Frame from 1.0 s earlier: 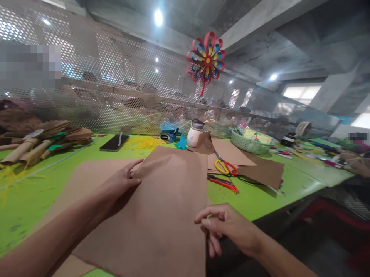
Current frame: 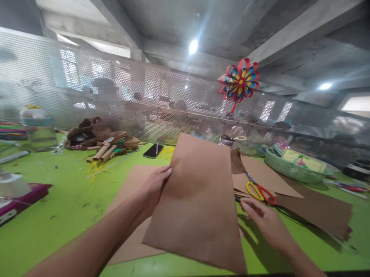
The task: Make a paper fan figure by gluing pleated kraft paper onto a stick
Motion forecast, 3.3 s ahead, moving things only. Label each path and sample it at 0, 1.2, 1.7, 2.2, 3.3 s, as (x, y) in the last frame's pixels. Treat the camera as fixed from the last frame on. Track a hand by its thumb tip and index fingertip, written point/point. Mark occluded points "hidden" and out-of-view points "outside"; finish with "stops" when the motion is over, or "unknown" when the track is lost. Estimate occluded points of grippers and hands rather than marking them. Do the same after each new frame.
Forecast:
dark brown kraft paper sheet: (199, 196) (193, 202) (178, 215) (175, 219) (178, 213)
left hand: (177, 171)/(181, 169) (157, 176)/(156, 162) (126, 218)/(127, 213) unknown
right hand: (241, 206)/(238, 204) (235, 170)/(233, 169) outside/(211, 252) (244, 239)/(236, 244) (234, 221)/(233, 221)

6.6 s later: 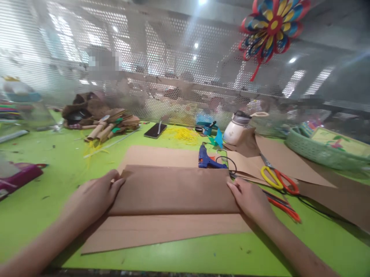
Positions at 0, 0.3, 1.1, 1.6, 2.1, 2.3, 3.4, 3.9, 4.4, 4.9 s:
left hand: (123, 177)/(120, 184) (122, 180)/(118, 186) (121, 183)/(117, 187) (127, 185)/(127, 191) (133, 192)/(145, 188) (149, 199)/(153, 186) (161, 213)/(172, 205) (163, 232)/(174, 220) (168, 234)/(173, 218) (162, 237)/(177, 219)
right hand: (230, 183)/(235, 192) (230, 186)/(236, 194) (229, 187)/(236, 195) (230, 186)/(235, 192) (229, 184)/(234, 189) (231, 184)/(233, 185) (164, 250)/(162, 211) (179, 235)/(172, 214) (187, 248)/(180, 213) (243, 232)/(232, 204)

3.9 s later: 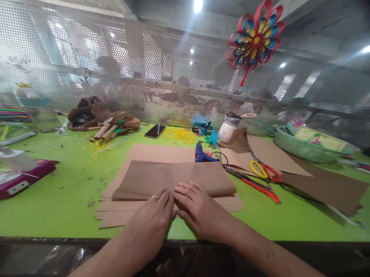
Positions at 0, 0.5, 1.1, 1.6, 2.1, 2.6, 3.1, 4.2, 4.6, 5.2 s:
dark brown kraft paper sheet: (175, 178) (175, 179) (173, 179) (174, 180) (175, 181) (177, 184) (178, 183) (172, 179) (169, 179) (169, 191)
black and orange utility knife: (258, 186) (258, 186) (258, 186) (258, 186) (258, 186) (258, 186) (258, 186) (258, 186) (253, 180) (250, 186)
left hand: (166, 213)/(175, 205) (170, 215)/(173, 203) (165, 215)/(177, 203) (169, 215)/(175, 203) (131, 225)/(126, 200) (127, 228)/(120, 203) (124, 227)/(119, 202) (189, 201)/(188, 181) (187, 200)/(187, 183) (183, 216)/(186, 195)
right hand: (179, 213)/(173, 198) (186, 222)/(180, 197) (232, 211)/(224, 190) (196, 226)/(194, 199) (234, 218)/(231, 199) (240, 223)/(232, 203) (238, 221)/(232, 202) (255, 184)/(249, 180) (252, 180)/(247, 177) (253, 185)/(245, 181)

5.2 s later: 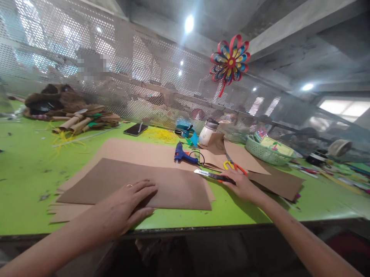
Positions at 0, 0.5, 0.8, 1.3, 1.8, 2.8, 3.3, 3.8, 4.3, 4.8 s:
dark brown kraft paper sheet: (143, 185) (142, 193) (143, 194) (143, 193) (142, 192) (141, 193) (141, 192) (140, 193) (141, 193) (145, 201)
black and orange utility knife: (219, 177) (237, 217) (243, 229) (244, 237) (251, 245) (241, 243) (237, 246) (224, 243) (212, 241) (225, 244)
left hand: (155, 208)/(161, 190) (154, 225)/(160, 202) (169, 210)/(166, 213) (180, 207)/(189, 199) (180, 207)/(189, 199) (180, 207)/(189, 200) (180, 206)/(189, 200) (180, 205)/(189, 201) (181, 205)/(189, 200) (194, 207)/(189, 205)
right hand: (224, 181)/(218, 178) (244, 222)/(233, 215) (255, 240)/(241, 226) (255, 248)/(239, 234) (263, 256)/(245, 240) (245, 249)/(229, 236) (243, 254)/(228, 240) (228, 247)/(215, 240) (217, 247)/(205, 239) (230, 246)/(217, 234)

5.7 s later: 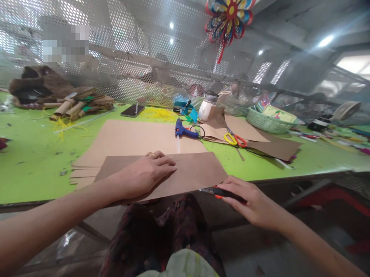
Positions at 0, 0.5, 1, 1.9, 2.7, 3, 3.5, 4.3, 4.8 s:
dark brown kraft paper sheet: (158, 175) (159, 174) (159, 175) (164, 176) (164, 180) (165, 179) (165, 179) (166, 179) (168, 180)
black and orange utility knife: (221, 193) (215, 193) (200, 197) (189, 202) (192, 205) (185, 207) (183, 208) (166, 214) (162, 217)
left hand: (168, 175)/(179, 173) (169, 174)/(181, 173) (168, 175)/(180, 173) (170, 172)/(177, 173) (142, 184)/(155, 179) stops
right hand: (226, 199)/(215, 193) (220, 199)/(209, 194) (209, 204)/(197, 198) (196, 208)/(184, 204) (200, 210)/(186, 204) (193, 215)/(180, 210) (192, 216)/(178, 210) (176, 222)/(163, 219) (174, 225)/(159, 218)

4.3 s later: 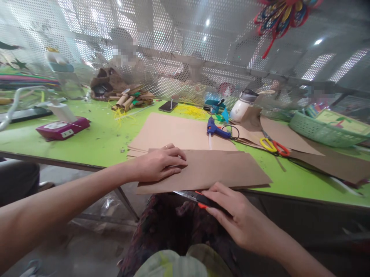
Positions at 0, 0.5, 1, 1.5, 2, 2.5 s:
black and orange utility knife: (201, 200) (198, 202) (189, 203) (179, 204) (172, 206) (154, 211)
right hand: (210, 209)/(199, 204) (208, 211)/(195, 202) (200, 214)/(186, 205) (190, 215)/(176, 206) (183, 216)/(171, 205) (170, 224)/(160, 213)

